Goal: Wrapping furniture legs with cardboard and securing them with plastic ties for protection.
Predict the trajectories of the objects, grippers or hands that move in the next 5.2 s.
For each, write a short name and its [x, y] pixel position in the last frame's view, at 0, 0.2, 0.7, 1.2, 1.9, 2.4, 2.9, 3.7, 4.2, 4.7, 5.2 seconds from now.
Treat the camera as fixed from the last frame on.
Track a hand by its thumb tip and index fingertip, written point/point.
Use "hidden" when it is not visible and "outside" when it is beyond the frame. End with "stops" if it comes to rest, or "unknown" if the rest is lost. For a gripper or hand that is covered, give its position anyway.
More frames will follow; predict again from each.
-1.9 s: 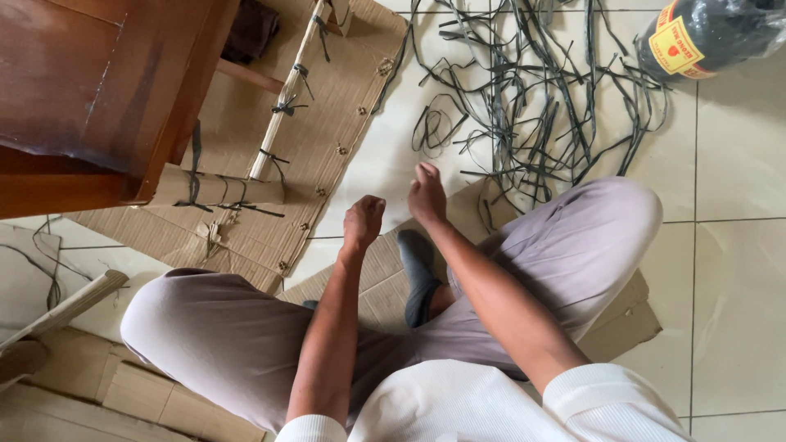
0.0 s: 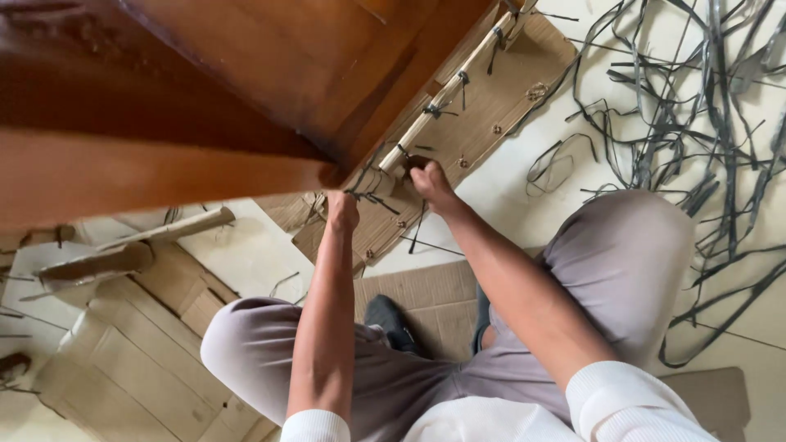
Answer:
black plastic tie: [418, 211] [422, 210] [400, 189] [367, 184] [363, 203] [367, 205] [375, 199] [373, 203] [369, 195] stops
left hand: [351, 188]/[351, 181] [349, 187]/[350, 181] [320, 199]/[331, 196] [346, 201]/[343, 203] [358, 209]/[357, 203] [367, 207]/[366, 206] [373, 208]/[370, 205] [369, 223]/[369, 220] [349, 195]/[362, 195] [369, 198]/[371, 196] [373, 209]/[371, 194]
right hand: [415, 181]/[414, 176] [415, 181]/[412, 191] [418, 195]/[408, 192] [386, 184]/[386, 185] [370, 205]/[373, 206] [374, 223]/[373, 224] [377, 208]/[377, 203] [374, 207]/[363, 198] [373, 205]/[369, 200] [373, 204]/[377, 205] [374, 203]/[375, 202]

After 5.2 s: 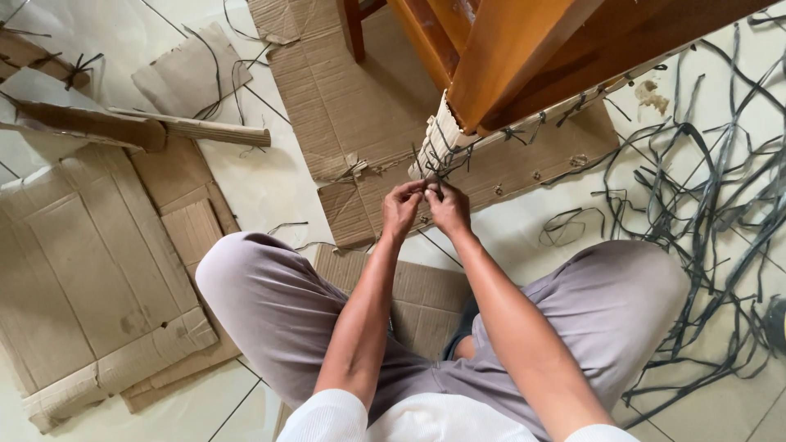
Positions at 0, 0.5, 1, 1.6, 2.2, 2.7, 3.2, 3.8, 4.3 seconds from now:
left hand: [422, 196]/[425, 183] [415, 196]/[413, 195] [406, 193]/[404, 194] [401, 190]/[406, 185] [417, 204]/[423, 201] [413, 178]/[418, 185] [417, 184]/[418, 189] stops
right hand: [428, 191]/[427, 191] [432, 195]/[434, 191] [447, 189]/[450, 186] [438, 196]/[440, 190] [430, 196]/[424, 187] stops

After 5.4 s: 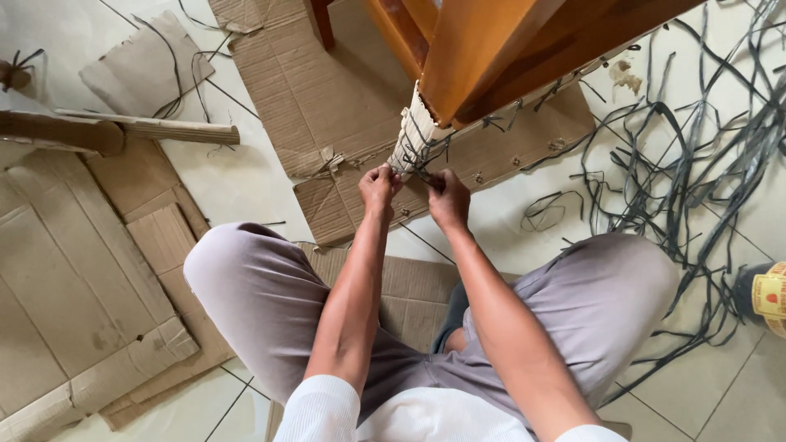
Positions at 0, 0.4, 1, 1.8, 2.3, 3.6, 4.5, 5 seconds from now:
black plastic tie: hidden hidden hidden [552, 303] [526, 224] [463, 187] [419, 187] [404, 183]
left hand: [385, 165]/[387, 169] [400, 187]/[401, 190] [458, 231]/[455, 233] [474, 247]/[471, 248] [503, 231]/[497, 234] [374, 175]/[370, 172] [384, 149]/[383, 141] [375, 168]/[371, 163]
right hand: [428, 183]/[433, 180] [451, 172]/[451, 169] [476, 222]/[474, 221] [532, 283]/[547, 291] [514, 245]/[521, 232] [465, 190]/[461, 189] [416, 169]/[420, 179] [411, 167]/[410, 170]

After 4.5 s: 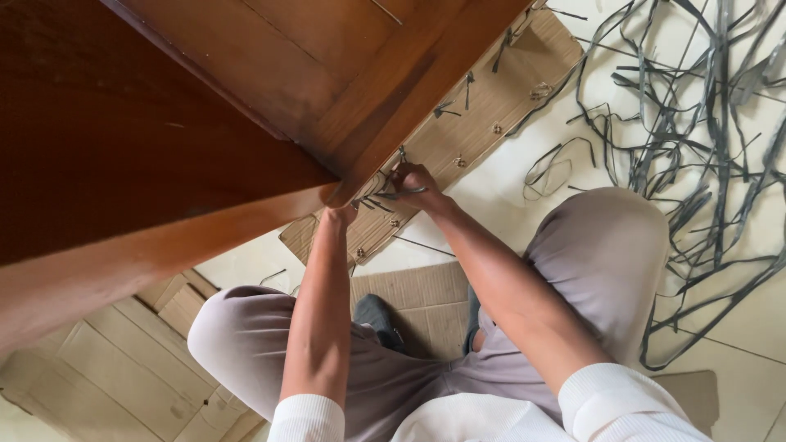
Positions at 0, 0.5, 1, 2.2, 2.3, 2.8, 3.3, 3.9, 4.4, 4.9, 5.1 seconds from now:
black plastic tie: [395, 192] [385, 188] [380, 185] [383, 198] [381, 199] [376, 206] [383, 206] [383, 198] [376, 202] [383, 190] [382, 189]
left hand: [345, 167]/[344, 158] [353, 181]/[349, 176] [361, 196]/[360, 195] [380, 207]/[379, 206] [382, 209]/[381, 208] [380, 209]/[379, 207] [383, 213]/[381, 208] [384, 218]/[385, 207] [374, 211]/[373, 202] [380, 195]/[385, 192] [379, 197]/[384, 195]
right hand: [388, 173]/[395, 182] [384, 172]/[385, 175] [391, 197]/[393, 198] [394, 210]/[394, 206] [395, 210]/[394, 206] [385, 231]/[381, 224] [391, 215]/[391, 211] [387, 200]/[387, 198] [384, 213]/[377, 210] [388, 202]/[390, 203] [391, 198]/[393, 200]

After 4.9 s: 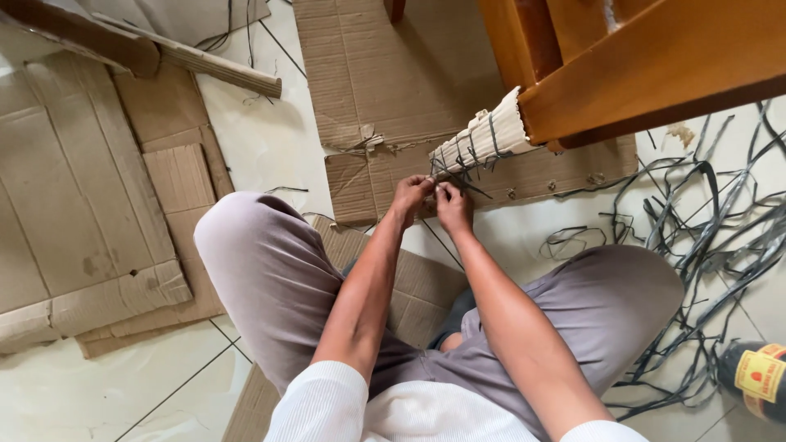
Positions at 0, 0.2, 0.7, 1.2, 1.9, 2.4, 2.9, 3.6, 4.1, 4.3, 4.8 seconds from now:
left hand: [432, 179]/[434, 180] [439, 179]/[440, 180] [424, 188]/[427, 184] [407, 174]/[406, 173] [414, 180]/[421, 176] [424, 180]/[426, 180] [430, 173]/[431, 176] [432, 169]/[433, 176] [432, 169]/[433, 170] [431, 170]/[430, 170] [426, 167]/[425, 166]
right hand: [438, 188]/[437, 191] [443, 186]/[442, 189] [435, 193]/[435, 186] [438, 189]/[447, 196] [437, 187]/[439, 178] [433, 183]/[430, 177] [433, 180]/[432, 177] [438, 176]/[439, 171] [436, 177]/[436, 172] [433, 179]/[435, 174] [442, 192]/[446, 193]

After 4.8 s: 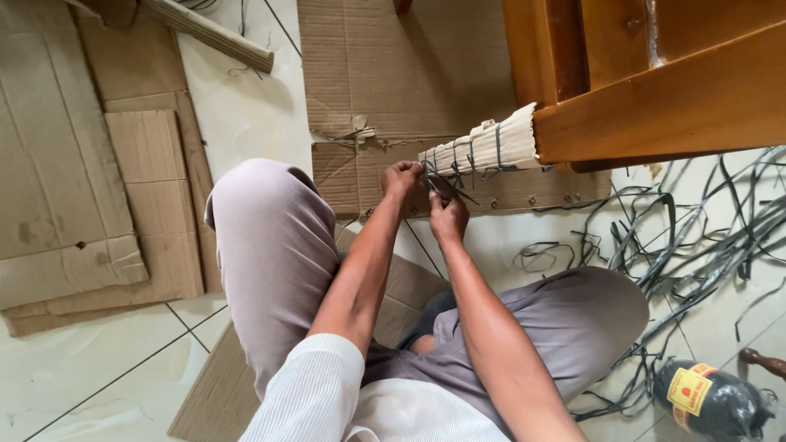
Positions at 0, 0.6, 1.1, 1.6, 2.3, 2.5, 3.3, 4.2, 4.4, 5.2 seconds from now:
wooden chair: [626, 92] [626, 92] [626, 92] [626, 92] [689, 50] [688, 57] [664, 50] [670, 39] [664, 42] [612, 36]
black plastic tie: [429, 176] [428, 177] [447, 173] [447, 173] [447, 173] [447, 173] hidden hidden hidden hidden
left hand: [418, 167]/[417, 165] [422, 163]/[420, 161] [430, 135]/[429, 127] [541, 70]/[548, 59] outside outside outside [718, 105]/[741, 31] [640, 139]/[682, 77] [599, 143]/[617, 140]
right hand: [433, 194]/[436, 196] [427, 208]/[424, 206] [479, 195]/[469, 188] outside [660, 156]/[718, 150] [639, 163]/[688, 157] outside outside outside outside

